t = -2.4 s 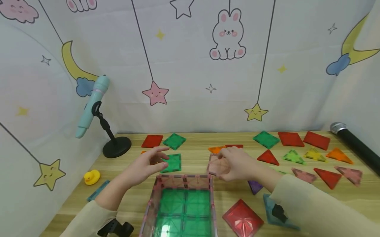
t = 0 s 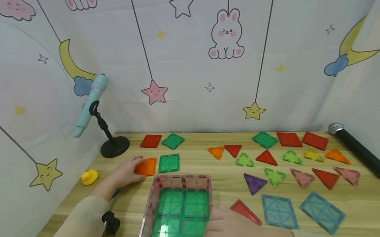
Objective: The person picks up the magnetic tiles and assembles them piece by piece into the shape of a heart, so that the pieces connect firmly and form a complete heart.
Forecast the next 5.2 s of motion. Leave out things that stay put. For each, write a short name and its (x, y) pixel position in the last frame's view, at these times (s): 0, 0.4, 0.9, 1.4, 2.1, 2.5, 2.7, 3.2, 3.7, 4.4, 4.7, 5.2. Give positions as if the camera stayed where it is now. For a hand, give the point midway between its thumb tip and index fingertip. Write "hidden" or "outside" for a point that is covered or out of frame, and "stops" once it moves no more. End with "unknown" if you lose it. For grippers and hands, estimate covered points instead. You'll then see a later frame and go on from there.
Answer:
orange square tile: (146, 167) (145, 170) (141, 170) (144, 156) (175, 194) (174, 200) (172, 203) (162, 230) (156, 236) hidden hidden hidden
left hand: (144, 168) (144, 170) (138, 162) (139, 149) (168, 181) (167, 186) (166, 184) (154, 166) (154, 167) (161, 197) (166, 225) (165, 233)
right hand: outside outside (204, 228) (207, 201) (183, 183) (180, 186) (178, 190) (172, 220) outside (178, 236) outside outside

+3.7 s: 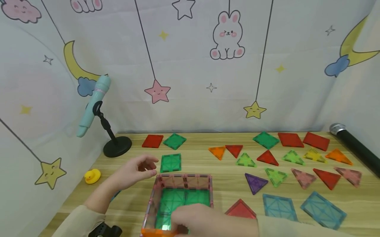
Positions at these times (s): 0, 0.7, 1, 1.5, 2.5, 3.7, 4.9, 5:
blue square tile: (112, 190) (112, 190) (112, 190) (112, 190) (113, 193) (174, 187) stops
blue square tile: (280, 208) (280, 208) (280, 208) (280, 208) (280, 208) (280, 208) (278, 199) (270, 191)
left hand: (155, 166) (163, 195) (168, 223) (166, 231) (120, 187) (174, 187) stops
right hand: (171, 235) (180, 235) outside outside (203, 216) (222, 191) (269, 200) (262, 192)

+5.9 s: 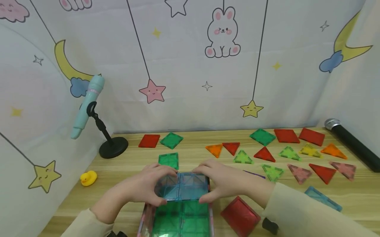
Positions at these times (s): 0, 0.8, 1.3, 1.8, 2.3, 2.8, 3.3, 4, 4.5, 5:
blue square tile: (322, 201) (315, 206) (305, 206) (267, 189) (204, 211) (190, 225) (193, 223) (192, 223) (193, 221) (194, 220)
green square tile: (169, 161) (169, 161) (169, 161) (169, 161) (169, 161) (168, 163) (168, 162) (157, 168) (153, 171) (161, 212)
left hand: (170, 187) (170, 188) (170, 188) (167, 177) (152, 162) (159, 160) (162, 162) (152, 167) (150, 170) (160, 209)
right hand: (195, 184) (296, 200) (288, 204) (253, 191) (199, 206) (183, 225) (183, 220) (193, 218) (197, 220) (197, 219)

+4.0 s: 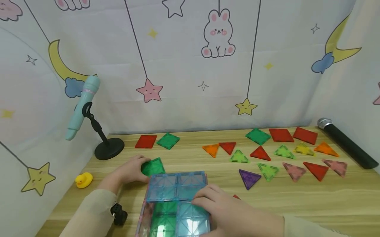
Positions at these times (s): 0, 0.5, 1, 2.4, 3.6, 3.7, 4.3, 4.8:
blue square tile: (162, 188) (162, 188) (162, 188) (166, 176) (166, 180) (166, 181) (171, 189) (167, 187)
blue square tile: (192, 186) (192, 186) (192, 186) (192, 174) (194, 179) (194, 179) (199, 189) (196, 188)
blue square tile: (193, 219) (194, 218) (195, 218) (195, 203) (195, 209) (196, 209) (200, 220) (194, 219)
green square tile: (154, 169) (151, 172) (160, 212) (162, 207) (161, 211) (162, 212) (165, 220) (159, 218)
magnetic tile box: (176, 206) (176, 206) (176, 206) (179, 197) (178, 200) (179, 201) (183, 206) (179, 205)
red square tile: (237, 197) (237, 197) (237, 197) hidden (234, 213) (235, 210) (237, 202) (240, 203)
left hand: (149, 168) (147, 171) (158, 209) (170, 170) (168, 170) (169, 172) (173, 179) (169, 177)
right hand: (191, 217) (195, 219) (195, 218) (198, 208) (226, 209) (227, 207) (222, 200) (206, 198)

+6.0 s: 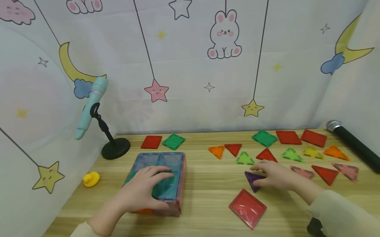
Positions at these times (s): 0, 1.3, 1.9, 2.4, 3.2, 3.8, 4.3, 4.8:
pink square tile: (167, 209) (161, 205) stops
orange square tile: (142, 211) (134, 204) stops
purple triangle tile: (254, 180) (229, 182) (224, 181) (222, 180) (221, 181) hidden hidden hidden
light green triangle tile: (245, 159) (244, 159) (235, 177) (233, 178) (229, 181) (227, 187) (216, 178) (207, 168)
red triangle tile: (233, 149) (233, 149) (233, 148) (236, 164) (233, 170) (226, 176) (215, 169) (209, 163)
light green triangle tile: (276, 173) (276, 173) (276, 173) (276, 173) (276, 173) (276, 174) (277, 174) (269, 164)
left hand: (171, 189) (221, 179) (221, 178) (221, 179) (224, 178) (220, 179) (209, 175) (203, 166)
right hand: (245, 175) (240, 165) (231, 159) (238, 168) (230, 174) (249, 167) (265, 176) (259, 165)

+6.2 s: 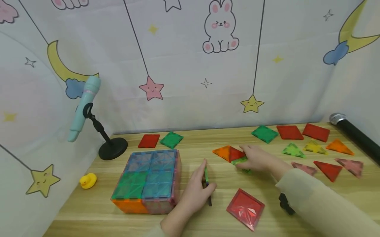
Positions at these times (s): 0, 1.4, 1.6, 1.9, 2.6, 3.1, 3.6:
red square tile: (245, 209) (245, 209) (245, 209) (245, 209) (237, 205) (229, 170) (224, 170)
purple triangle tile: (209, 198) (212, 194) (212, 195) (212, 195) (214, 201) (213, 207) (215, 207)
light green triangle tile: (206, 176) (210, 171) (210, 171) (210, 171) (215, 177) stops
red triangle tile: (206, 164) (210, 161) (210, 161) (210, 161) (215, 163) (214, 167) (214, 167)
light green triangle tile: (241, 163) (263, 181) (262, 182) (262, 182) (267, 192) stops
red triangle tile: (236, 154) (257, 157) (257, 157) (257, 157) (258, 161) (258, 161) hidden
orange triangle tile: (223, 153) (251, 157) stops
left hand: (206, 168) (211, 164) (211, 164) (211, 164) (216, 170) (215, 176) (214, 174)
right hand: (232, 154) (247, 154) (246, 154) (247, 153) (231, 208) (225, 172) (221, 161)

